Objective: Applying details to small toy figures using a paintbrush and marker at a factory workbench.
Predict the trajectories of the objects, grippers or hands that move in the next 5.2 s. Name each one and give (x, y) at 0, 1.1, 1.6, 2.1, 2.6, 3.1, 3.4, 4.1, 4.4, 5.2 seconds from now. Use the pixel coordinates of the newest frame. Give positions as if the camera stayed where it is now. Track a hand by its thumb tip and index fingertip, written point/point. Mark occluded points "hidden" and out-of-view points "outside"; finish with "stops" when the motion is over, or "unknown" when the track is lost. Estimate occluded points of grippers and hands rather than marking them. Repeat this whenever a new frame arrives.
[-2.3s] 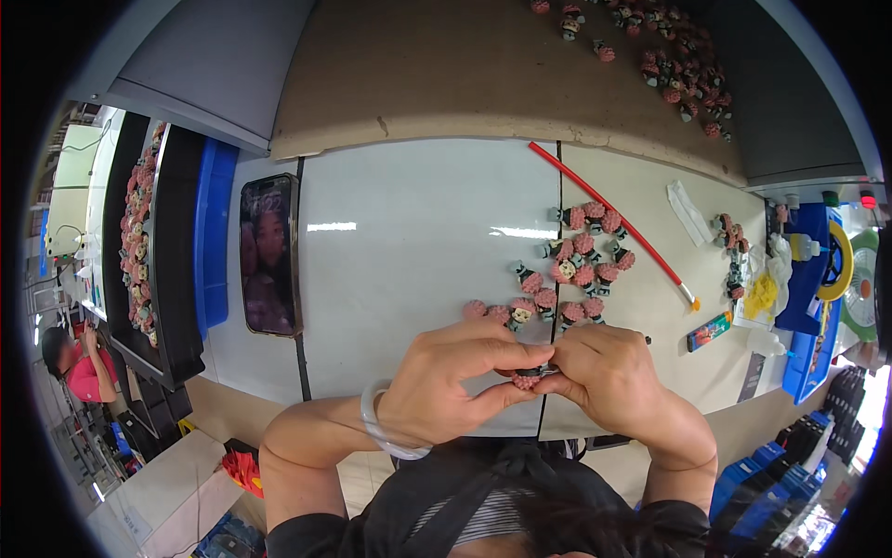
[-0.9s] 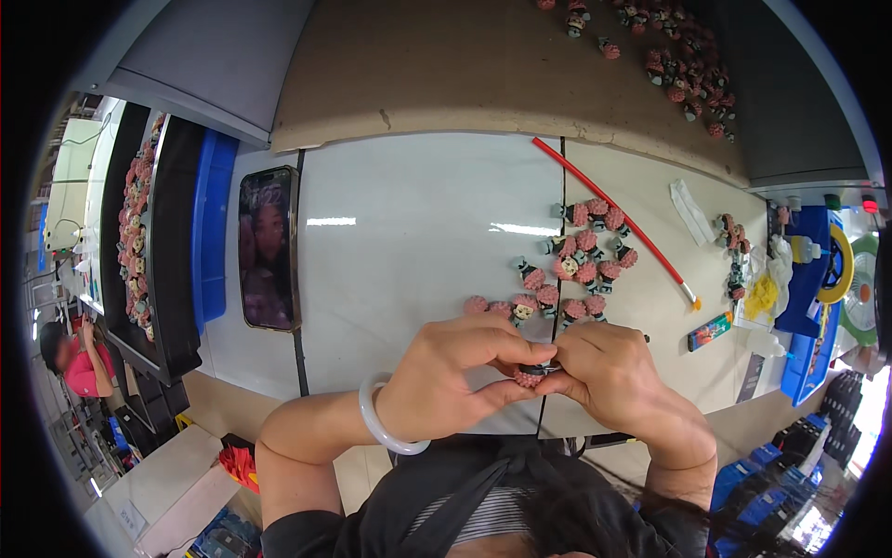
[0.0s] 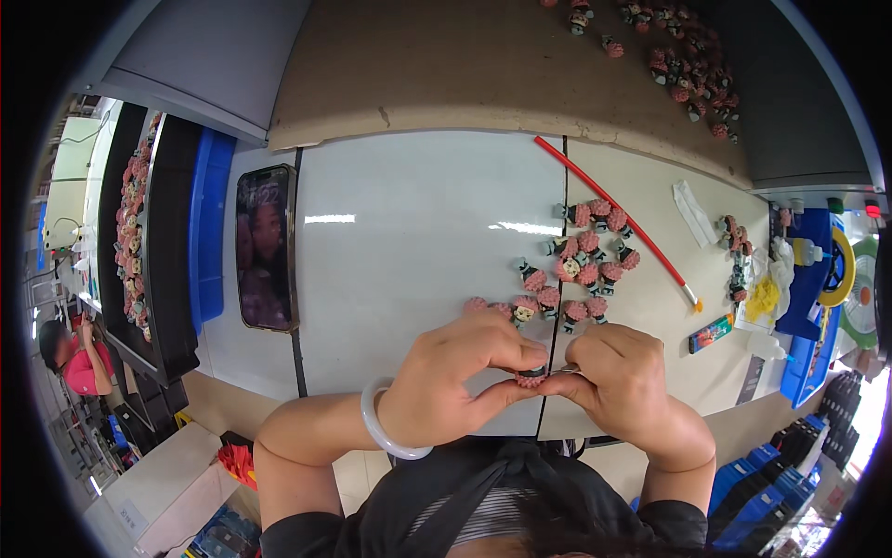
pink-haired toy figure: (531, 374) hidden (524, 357) (533, 362) (537, 359) (533, 358) (536, 358) (528, 357) stops
black-handled metal trimming tool: (578, 368) (588, 367) (573, 360) (585, 360) (578, 358) (576, 358) (577, 357) (578, 355) (562, 356) (561, 357)
left hand: (530, 389)/(538, 360) (527, 378)/(530, 370) (520, 367)/(526, 348) (522, 367)/(533, 347) (520, 367)/(525, 354) (520, 366)/(524, 354) (516, 366)/(524, 356) (519, 367)/(525, 350) (516, 369)/(524, 353) (512, 370)/(524, 351)
right hand: (535, 390)/(579, 369) (536, 384)/(568, 369) (545, 365)/(569, 352) (539, 371)/(569, 359) stops

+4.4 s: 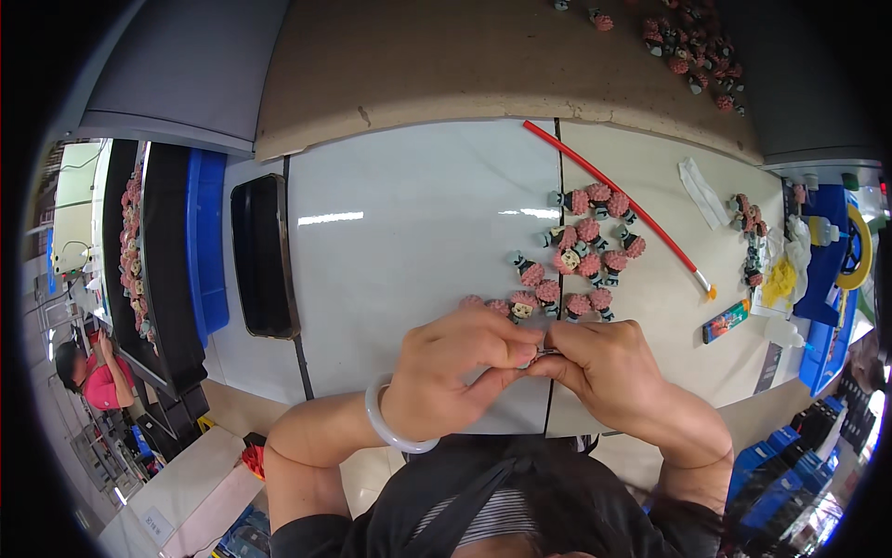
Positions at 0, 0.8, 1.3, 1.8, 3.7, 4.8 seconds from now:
red paintbrush: (626, 199) (626, 199) (626, 199) (626, 199) (758, 389) (652, 200)
black-handled metal trimming tool: (564, 353) (563, 355) (566, 355) (584, 358) (699, 392) (579, 359)
left hand: (515, 369)/(521, 353) (511, 370)/(520, 352) (513, 371)/(522, 353) (514, 373)/(524, 356) (530, 378)/(540, 340) (534, 394)/(555, 333)
right hand: (531, 369)/(567, 356) (530, 371)/(561, 353) (533, 371)/(564, 354) (536, 375)/(566, 357) (676, 343)/(691, 337) (548, 380)/(587, 360)

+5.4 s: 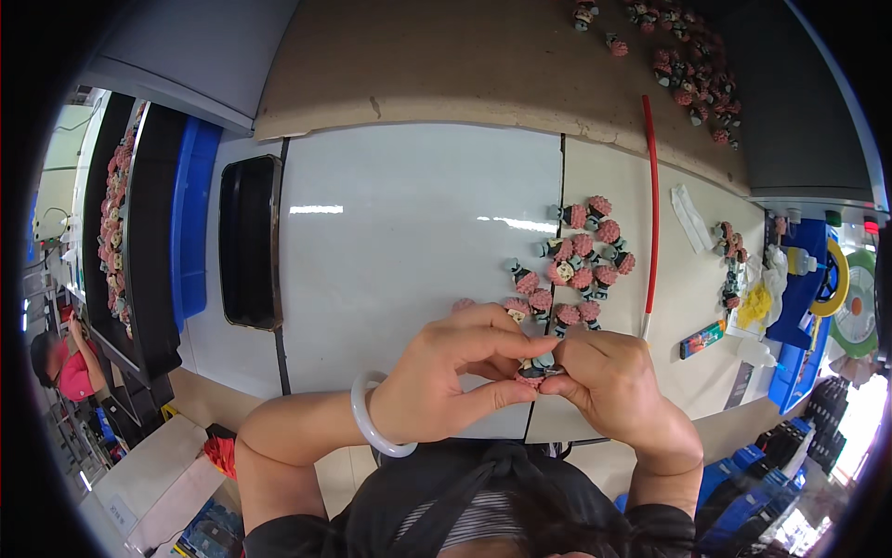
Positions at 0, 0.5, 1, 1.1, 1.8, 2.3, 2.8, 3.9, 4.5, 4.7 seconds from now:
black-handled metal trimming tool: (564, 370) (566, 371) (568, 371) (569, 371) (568, 369) (564, 371) (572, 365) (567, 362) (561, 365) (630, 337)
right hand: (533, 387)/(575, 372) (532, 391)/(572, 371) (530, 397)/(574, 372) (529, 393)/(574, 372) (531, 387)/(573, 372) (529, 386)/(572, 371) (532, 379)/(578, 367) (534, 378)/(574, 360) (529, 386)/(567, 363) (595, 338)/(626, 326)

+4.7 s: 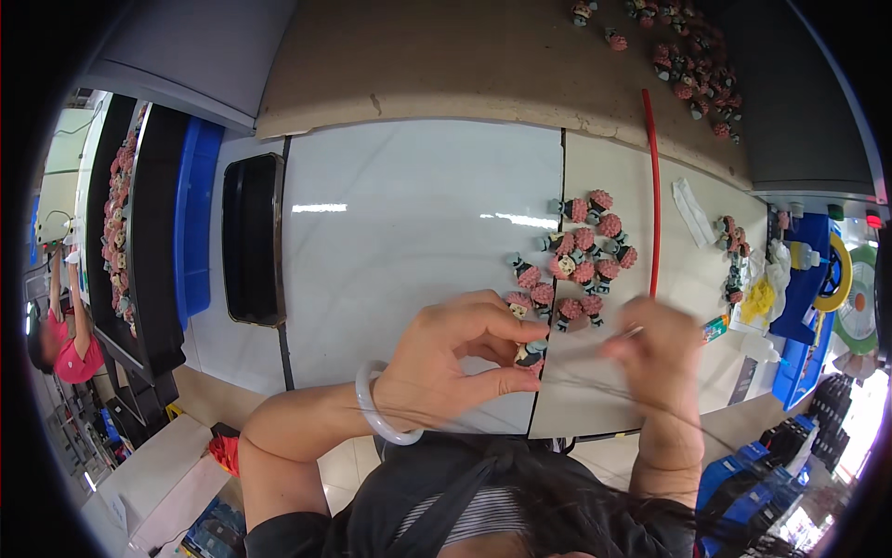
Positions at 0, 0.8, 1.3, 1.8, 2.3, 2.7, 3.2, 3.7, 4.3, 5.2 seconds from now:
pink-haired toy figure: (525, 273) (525, 273) (525, 273) (525, 273) (525, 273) (525, 273) (523, 257) (515, 335) (524, 366) (525, 363)
red paintbrush: (656, 215) (741, 352) (751, 354) (744, 398) (757, 326) (695, 201) (654, 212) stops
black-handled metal trimming tool: (634, 332) (708, 362) (729, 363) (712, 383) (724, 333) (697, 294) (670, 268) (672, 305) (641, 321) (589, 350)
left hand: (529, 392)/(546, 335) (533, 383)/(521, 346) (533, 380)/(524, 353) (520, 365)/(519, 345) (514, 360)/(514, 351) (112, 265)/(88, 240) (496, 269)/(520, 252) (523, 363)/(547, 314) (535, 417)/(544, 346) (513, 348)/(536, 342)
right hand: (599, 333)/(630, 321) (655, 350)/(666, 353) (659, 346)/(668, 353) (711, 386)/(721, 372) (688, 307)/(694, 307) (694, 295)/(703, 286) (668, 277)/(679, 266) (644, 297)/(655, 275) (616, 320)/(621, 299) (578, 353)/(574, 335)

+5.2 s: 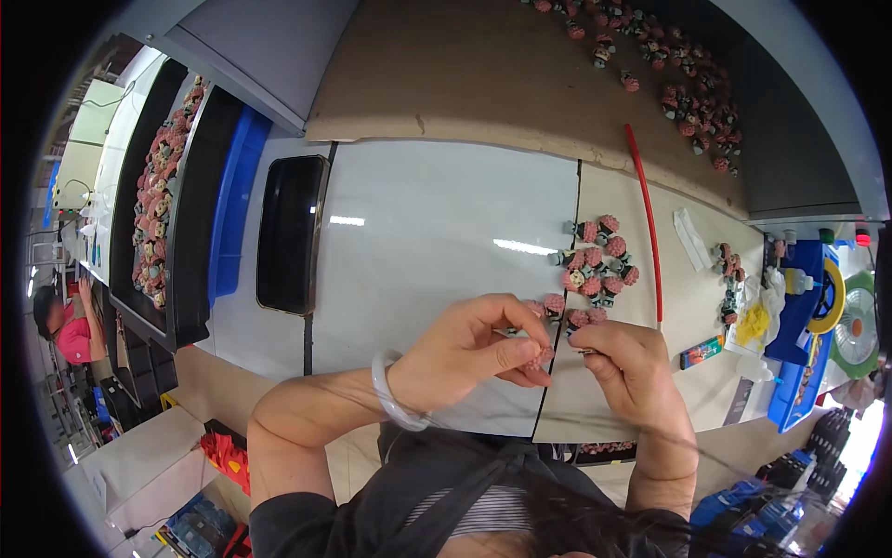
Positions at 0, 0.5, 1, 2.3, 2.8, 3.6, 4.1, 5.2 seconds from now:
black-handled metal trimming tool: (592, 350) (582, 369) (574, 365) stops
left hand: (528, 340)/(547, 339) (537, 395)/(559, 343) stops
right hand: (583, 353)/(580, 337) (550, 386)/(578, 364) (547, 383)/(578, 362) stops

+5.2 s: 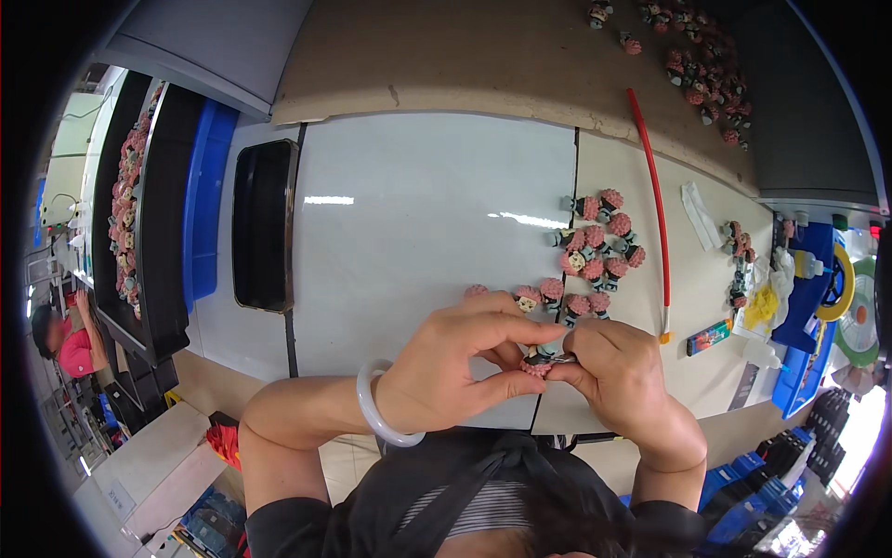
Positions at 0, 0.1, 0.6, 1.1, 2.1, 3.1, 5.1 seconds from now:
left hand: (538, 390)/(561, 329) (538, 390)/(560, 330) (534, 388)/(559, 329) (537, 390)/(559, 331) (534, 391)/(553, 332) (534, 391)/(561, 336) (521, 375)/(543, 341)

